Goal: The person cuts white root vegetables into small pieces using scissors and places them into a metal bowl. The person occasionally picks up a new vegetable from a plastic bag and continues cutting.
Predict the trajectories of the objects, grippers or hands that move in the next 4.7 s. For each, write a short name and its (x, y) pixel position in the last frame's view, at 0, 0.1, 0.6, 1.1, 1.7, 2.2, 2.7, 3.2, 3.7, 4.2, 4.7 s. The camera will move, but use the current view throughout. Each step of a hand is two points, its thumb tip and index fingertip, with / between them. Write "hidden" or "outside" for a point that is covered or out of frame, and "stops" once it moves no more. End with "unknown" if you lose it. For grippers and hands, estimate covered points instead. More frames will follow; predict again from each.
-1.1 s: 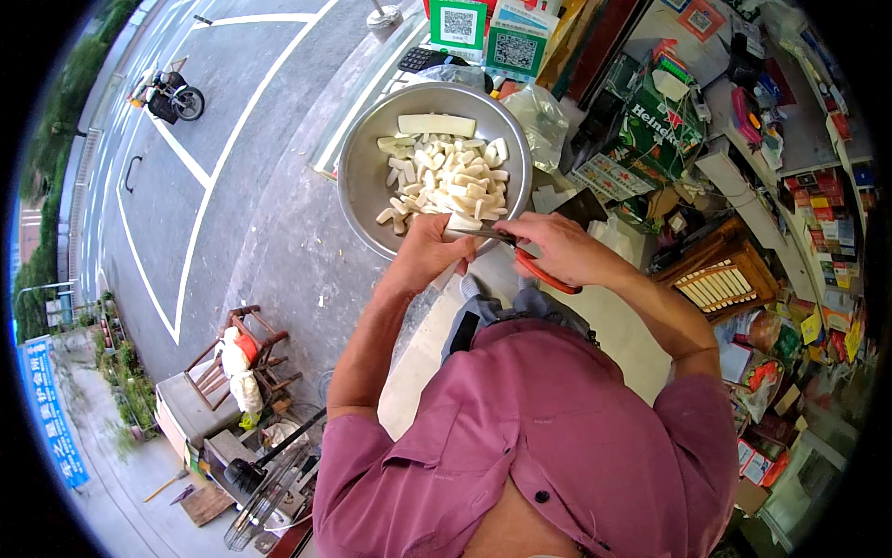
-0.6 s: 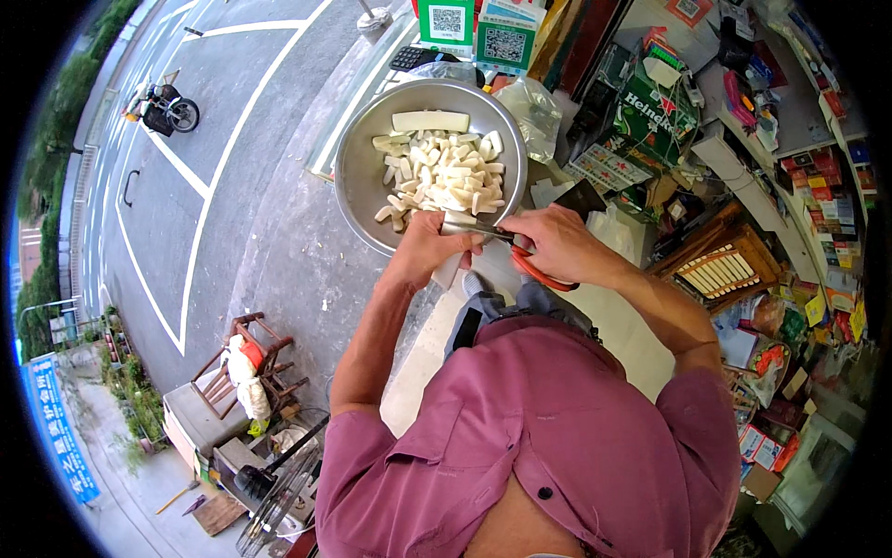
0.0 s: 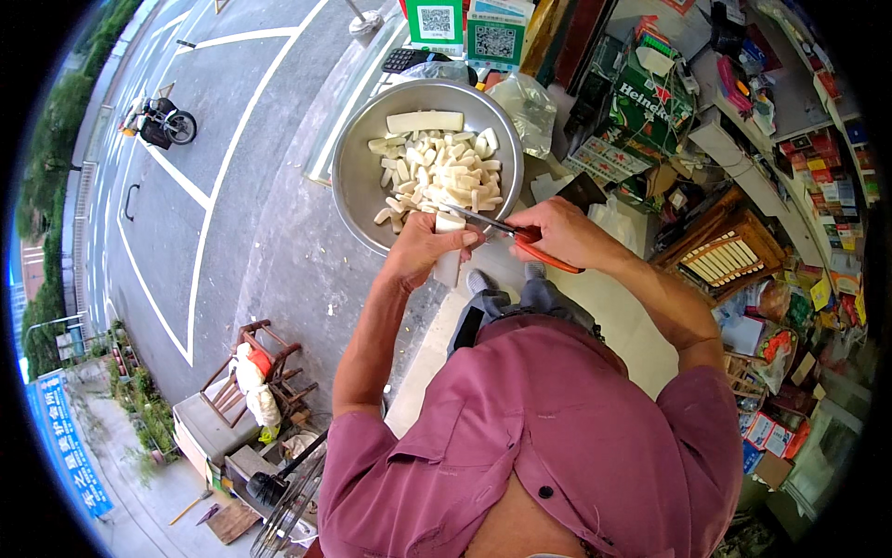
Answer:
red-handled scissors: (513, 233) (517, 234) (520, 214) (513, 226) (507, 224) (507, 230) (506, 237) (498, 236) (500, 235) (501, 229) (504, 223)
long white root vegetable piece: (449, 247) (450, 245) (432, 230) (449, 237) (443, 237) (444, 233) (442, 232) (440, 235) (438, 229) (435, 228) (437, 221)
left hand: (477, 238)/(479, 228) (476, 238)/(478, 226) (403, 196)/(441, 197) (446, 218)/(462, 213) (446, 221)/(460, 224) (452, 223)/(461, 228) (454, 239)/(458, 238) (459, 243)/(459, 245) (458, 239)/(456, 243) (455, 238)/(457, 238) (459, 231)/(459, 228)
right hand: (522, 255)/(502, 232) (524, 256)/(507, 235) (514, 238)/(513, 224) (515, 252)/(496, 220) (509, 253)/(496, 233) (513, 258)/(498, 235) (513, 245)/(494, 225) (503, 247)/(488, 220) (509, 251)/(491, 227) (513, 247)/(493, 224) (511, 243)/(498, 223)

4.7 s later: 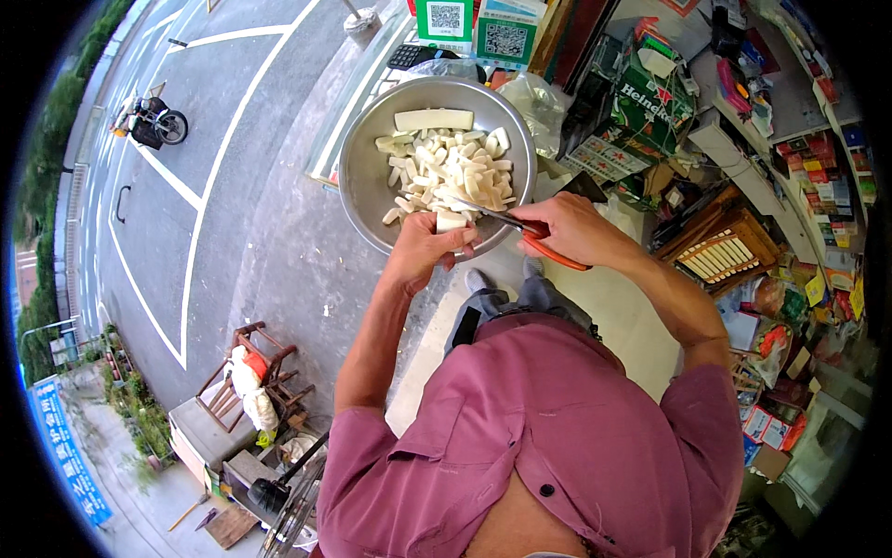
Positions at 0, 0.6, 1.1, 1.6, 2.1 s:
long white root vegetable piece: (450, 223) (455, 217) (459, 215) (457, 217) (437, 197)
left hand: (474, 233)/(473, 230) (479, 231)/(482, 225) (481, 232)/(483, 220) (480, 235)/(482, 225) (444, 203)/(428, 180)
right hand: (526, 245)/(512, 224) (518, 233)/(502, 217) (519, 231)/(500, 210) (515, 232)/(500, 211) (507, 255)/(495, 228)

